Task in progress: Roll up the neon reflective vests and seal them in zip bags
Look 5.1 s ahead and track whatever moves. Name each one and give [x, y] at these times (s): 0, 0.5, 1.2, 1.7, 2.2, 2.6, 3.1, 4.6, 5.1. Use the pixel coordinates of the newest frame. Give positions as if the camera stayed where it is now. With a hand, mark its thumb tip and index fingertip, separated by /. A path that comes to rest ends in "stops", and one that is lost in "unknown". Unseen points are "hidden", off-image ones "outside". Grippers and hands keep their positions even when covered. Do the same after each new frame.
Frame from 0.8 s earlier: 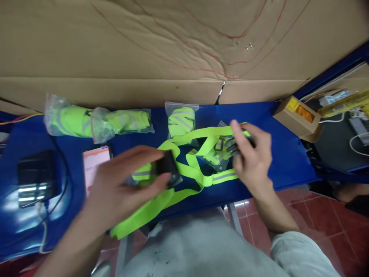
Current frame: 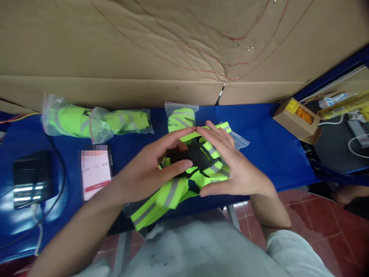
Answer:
neon reflective strap vest: [190, 168] [191, 138] [183, 133] [179, 141] [187, 140] [176, 144] [186, 130] [194, 133] [183, 126]
left hand: [194, 161]/[195, 130] [186, 123]/[190, 96] [196, 128]/[190, 117] [195, 132]/[195, 124] [204, 152]/[206, 147] [195, 144]/[196, 139] [199, 147]/[201, 154] [200, 162]/[202, 164] [200, 152]/[205, 149]
right hand: [196, 187]/[192, 134] [198, 89]/[191, 115] [186, 95]/[178, 115] [183, 122]/[182, 71] [186, 107]/[205, 126] [173, 128]/[170, 113] [187, 101]/[188, 114] [188, 110]/[187, 115] unknown

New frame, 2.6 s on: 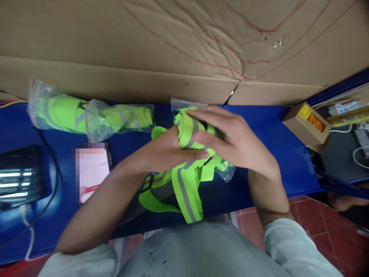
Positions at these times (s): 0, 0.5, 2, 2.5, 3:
neon reflective strap vest: [190, 154] [202, 139] [210, 142] [198, 133] [205, 131]
left hand: [211, 154]/[211, 147] [216, 159]/[216, 165] [215, 174]/[215, 175] [219, 166]/[222, 161] [215, 167]/[216, 160]
right hand: [189, 136]/[184, 117] [210, 107]/[206, 120] [208, 116]/[203, 119] unknown

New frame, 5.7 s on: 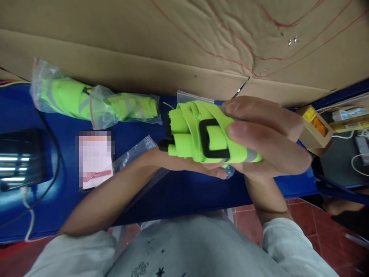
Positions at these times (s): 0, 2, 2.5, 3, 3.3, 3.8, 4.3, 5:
neon reflective strap vest: hidden [206, 118] [210, 113] [209, 117] [203, 106] [208, 136] [234, 153] [208, 166]
clear zip bag: [141, 169] [141, 169] [141, 169] [141, 169] [141, 169] [141, 169] [142, 172] [170, 177]

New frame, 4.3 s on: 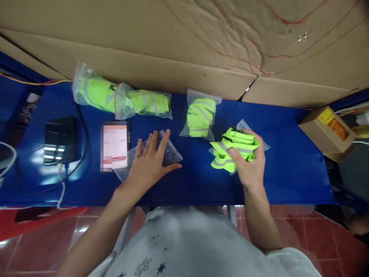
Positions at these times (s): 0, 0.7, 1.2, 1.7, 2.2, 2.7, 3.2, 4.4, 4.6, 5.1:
neon reflective strap vest: [236, 148] [210, 158] [208, 165] [202, 162] [205, 159] [209, 168] [204, 172] [199, 191] [202, 190] [201, 185]
clear zip bag: [151, 160] [175, 165] [168, 167] [164, 169] [162, 163] [168, 161] [174, 155] [170, 161] [168, 160] [178, 156]
left hand: [179, 164]/[165, 130] [205, 172]/[193, 141] [208, 183]/[201, 144] [205, 175]/[205, 145] [205, 173]/[214, 146] [204, 169]/[216, 148] [195, 163]/[206, 147] [196, 177]/[206, 167] [199, 184]/[207, 166] [201, 177]/[212, 161]
right hand: [224, 150]/[240, 133] [203, 164]/[211, 143] [200, 171]/[204, 153] [197, 161]/[204, 145] [204, 162]/[205, 145] [204, 179]/[200, 158] [209, 183]/[198, 180] [209, 188]/[197, 185] [216, 182]/[204, 178] [216, 188]/[204, 183]

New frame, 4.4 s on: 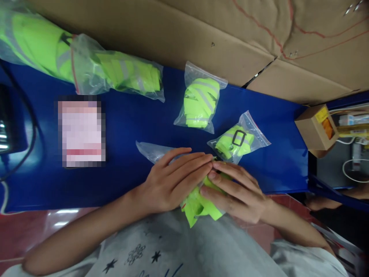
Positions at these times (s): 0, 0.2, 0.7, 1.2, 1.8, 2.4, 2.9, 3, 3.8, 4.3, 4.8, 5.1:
neon reflective strap vest: [203, 196] [208, 197] [204, 188] [203, 193] [214, 184] [204, 170] [196, 164] [197, 165] [201, 155] [200, 164] [200, 162] [189, 170]
clear zip bag: [167, 160] [165, 161] [177, 153] [177, 160] [180, 168] [176, 168] [182, 174] [181, 179] [191, 162] [197, 164] [201, 162] [193, 166]
left hand: [199, 179]/[211, 168] [204, 189]/[215, 169] [203, 177]/[219, 161] [194, 189]/[218, 161] [210, 202]/[226, 156] [219, 179]/[213, 159] [215, 157]/[213, 139] [210, 168]/[209, 148] [207, 169]/[207, 143] [214, 182]/[214, 141] [208, 180]/[208, 151] [208, 175]/[200, 165]
right hand: [213, 191]/[200, 189] [223, 185]/[212, 183] [221, 190]/[207, 184] [221, 205]/[208, 200] [226, 181]/[217, 175] [219, 170]/[204, 169] [209, 164]/[202, 146] [208, 159]/[203, 145] [216, 146]/[213, 144] [213, 159]/[225, 170] [210, 158]/[209, 167] [213, 174]/[207, 176]

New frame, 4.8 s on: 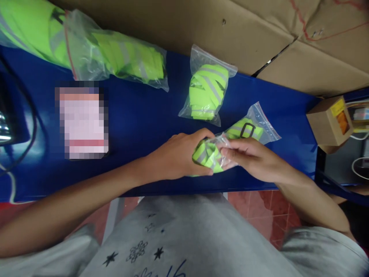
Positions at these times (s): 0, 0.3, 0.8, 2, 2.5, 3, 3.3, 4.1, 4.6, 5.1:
neon reflective strap vest: [206, 155] [195, 164] [188, 158] [182, 171] [176, 173] [181, 163] [183, 156] [184, 158] [182, 158] [180, 161]
clear zip bag: [208, 155] [200, 160] [194, 154] [187, 166] [180, 169] [186, 158] [187, 151] [186, 153] [184, 152] [182, 153]
left hand: [215, 175]/[214, 144] [216, 170]/[207, 158] [213, 144]/[208, 141] [199, 152]/[198, 159] [200, 158]/[191, 168] unknown
right hand: [218, 151]/[217, 161] [222, 169]/[215, 171] [216, 156]/[214, 150] [204, 147]/[204, 145] [203, 142]/[207, 145] [198, 149]/[197, 137] [203, 140]/[204, 139] [199, 140]/[200, 137] [202, 139]/[202, 137] [200, 141]/[202, 140]

